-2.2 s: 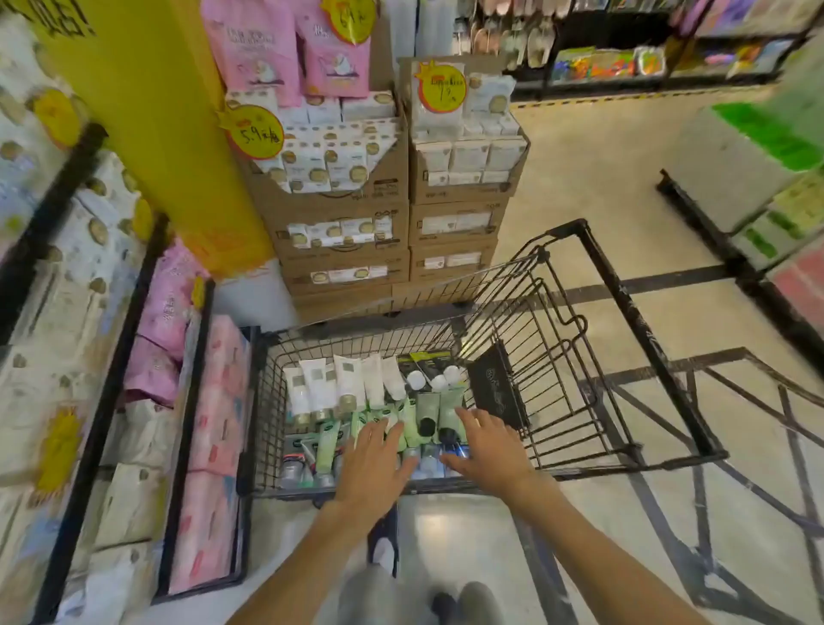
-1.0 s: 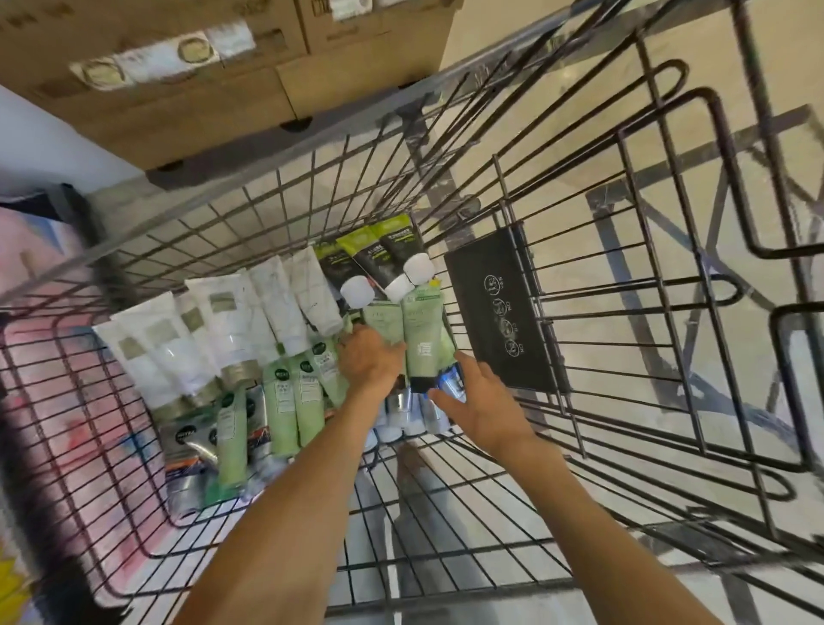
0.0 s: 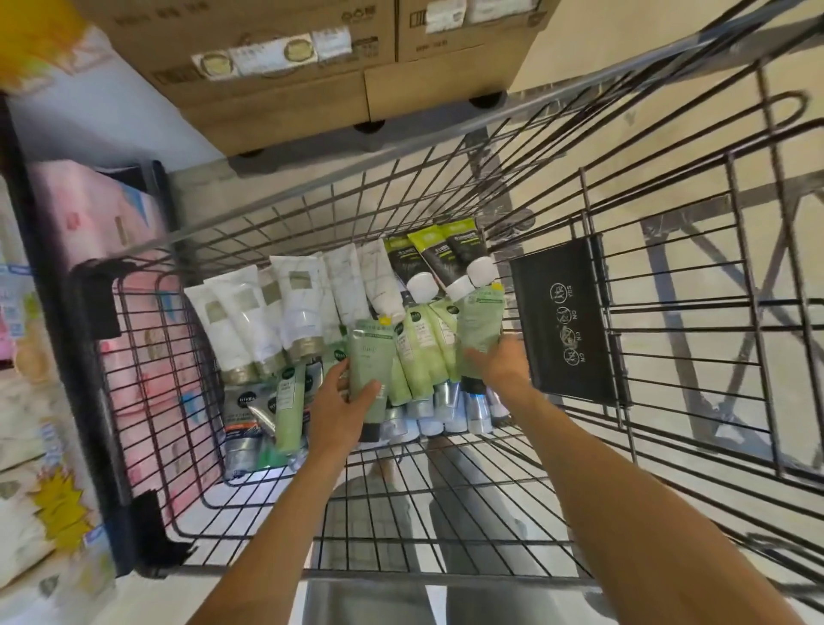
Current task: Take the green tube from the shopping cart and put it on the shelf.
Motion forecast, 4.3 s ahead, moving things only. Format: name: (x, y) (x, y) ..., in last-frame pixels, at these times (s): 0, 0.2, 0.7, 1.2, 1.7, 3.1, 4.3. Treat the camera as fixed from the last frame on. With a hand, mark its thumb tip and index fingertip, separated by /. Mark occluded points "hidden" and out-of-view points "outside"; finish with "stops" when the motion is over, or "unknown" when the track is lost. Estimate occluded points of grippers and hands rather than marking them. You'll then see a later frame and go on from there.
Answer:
wide sage-green tube with black cap: (371, 374) (381, 368) (499, 412) outside outside outside outside
wide sage-green tube with black cap: (479, 335) (489, 344) (609, 444) outside outside outside outside
left hand: (377, 381)/(354, 358) (389, 378)/(366, 356) (505, 443)/(486, 397) outside outside outside outside
right hand: (456, 346)/(482, 349) (474, 364)/(494, 356) (579, 479)/(607, 461) outside outside outside outside

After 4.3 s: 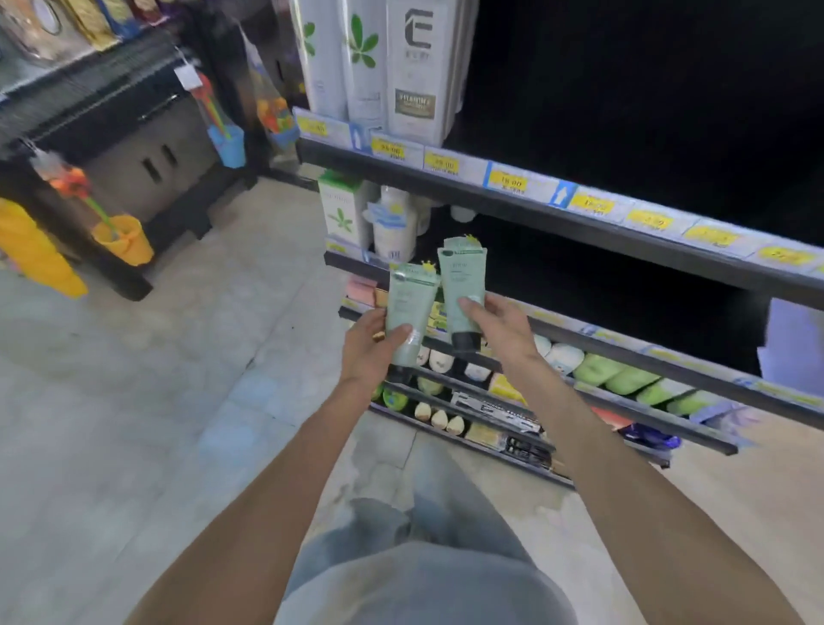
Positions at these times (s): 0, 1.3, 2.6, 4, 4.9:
wide sage-green tube with black cap: (409, 316) (400, 291) (455, 249) (442, 233) (448, 234)
wide sage-green tube with black cap: (463, 291) (458, 219) (442, 220) hidden hidden
left hand: (409, 329)/(395, 317) (398, 305)/(386, 288) (391, 280)/(391, 263) (398, 294)/(395, 258) (400, 299)/(399, 260)
right hand: (462, 300)/(462, 298) (451, 236)/(470, 227) (475, 251)/(481, 241) (441, 252)/(458, 236) (450, 257)/(458, 242)

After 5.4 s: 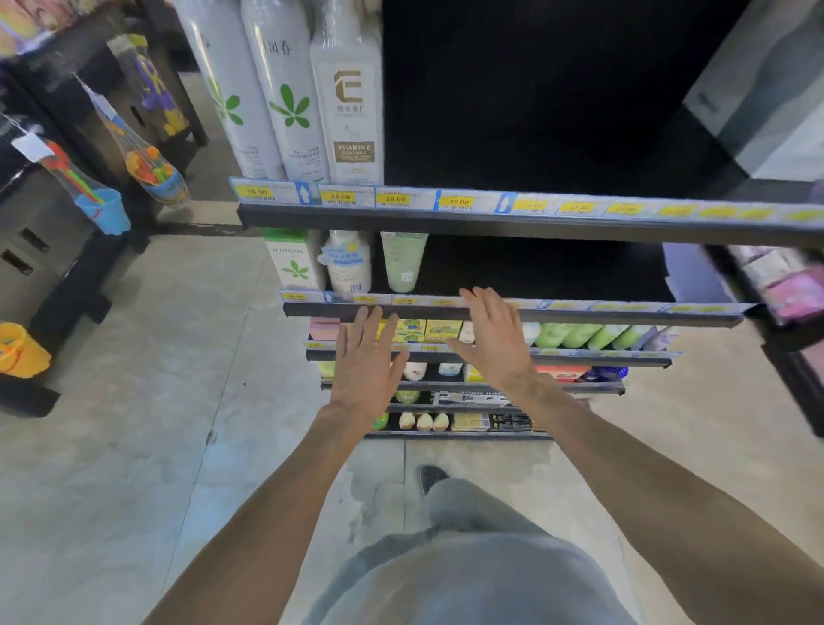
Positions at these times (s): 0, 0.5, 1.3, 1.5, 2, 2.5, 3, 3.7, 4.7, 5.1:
left hand: (403, 347)/(392, 313) (539, 419)/(535, 377) outside outside outside outside outside outside outside outside
right hand: (449, 340)/(466, 292) (576, 442)/(615, 395) outside outside outside outside outside outside outside outside

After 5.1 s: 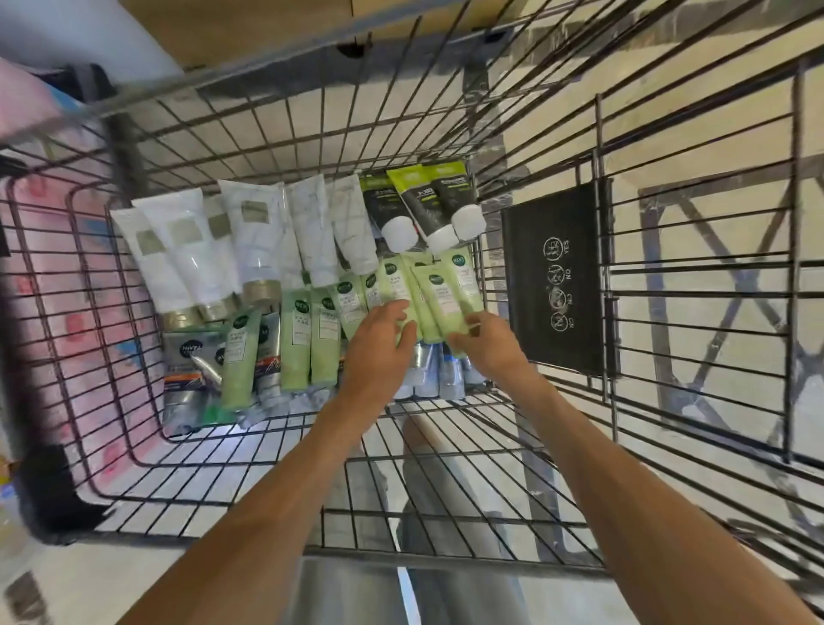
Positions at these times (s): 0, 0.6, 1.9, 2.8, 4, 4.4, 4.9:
slim light-green tube with round logo: (395, 299) (363, 319) (321, 365) outside outside outside outside
slim light-green tube with round logo: (442, 302) (423, 297) (440, 357) outside outside outside outside
left hand: (411, 322)/(407, 303) (374, 318)/(360, 306) (315, 396)/(298, 368) outside outside outside outside
right hand: (451, 335)/(459, 326) (440, 316)/(448, 310) (437, 389)/(447, 372) outside outside outside outside

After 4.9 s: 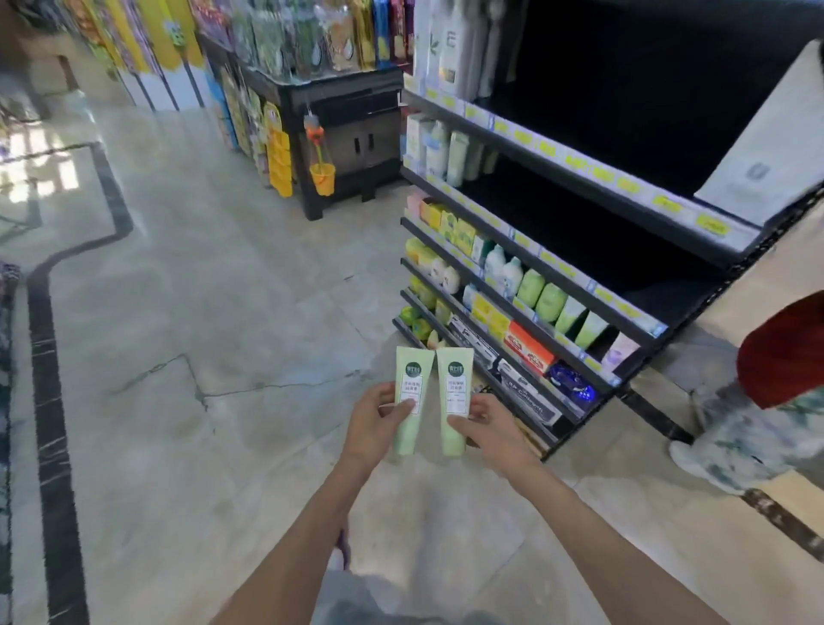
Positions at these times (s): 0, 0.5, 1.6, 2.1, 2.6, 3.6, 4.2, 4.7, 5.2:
slim light-green tube with round logo: (411, 397) (395, 278) (429, 210) (433, 219) (425, 217) (448, 193) (481, 169) stops
slim light-green tube with round logo: (455, 398) (426, 276) (487, 173) (494, 173) (501, 171) (475, 153) hidden hidden hidden
left hand: (410, 403)/(403, 390) (393, 284)/(392, 275) (427, 214)/(427, 212) (432, 222)/(431, 221) (423, 222)/(423, 220) (446, 201)/(447, 196) (429, 202)/(430, 197) (428, 204)/(429, 201) (422, 205)/(426, 199)
right hand: (448, 419)/(459, 404) (419, 297)/(438, 298) (488, 178)/(501, 179) (490, 188)/(503, 187) (497, 178)/(511, 180) (452, 196)/(457, 195) (486, 169)/(494, 167) (482, 185)/(494, 177) (475, 187)/(496, 178)

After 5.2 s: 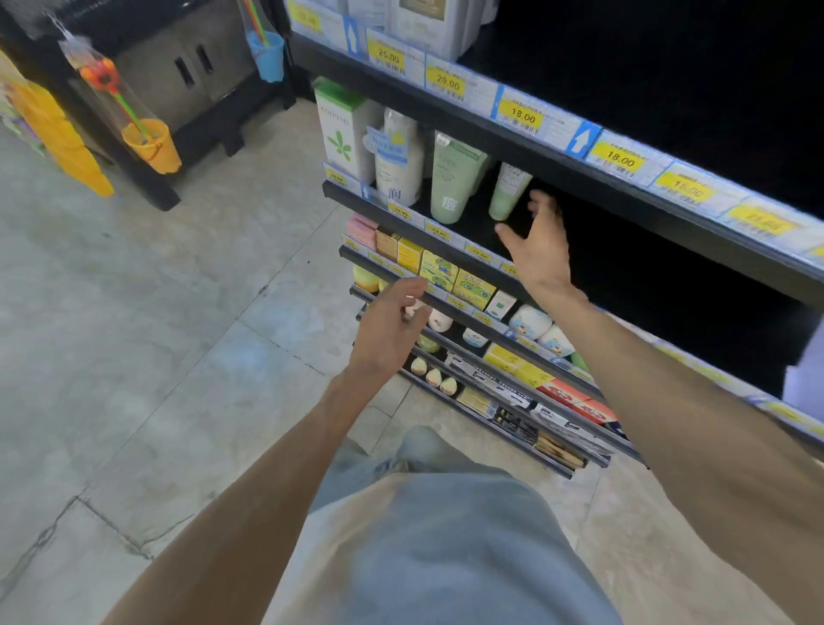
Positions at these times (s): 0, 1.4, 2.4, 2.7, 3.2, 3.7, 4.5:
left hand: (427, 306)/(424, 282) outside outside outside outside outside outside
right hand: (500, 226)/(533, 197) outside unknown

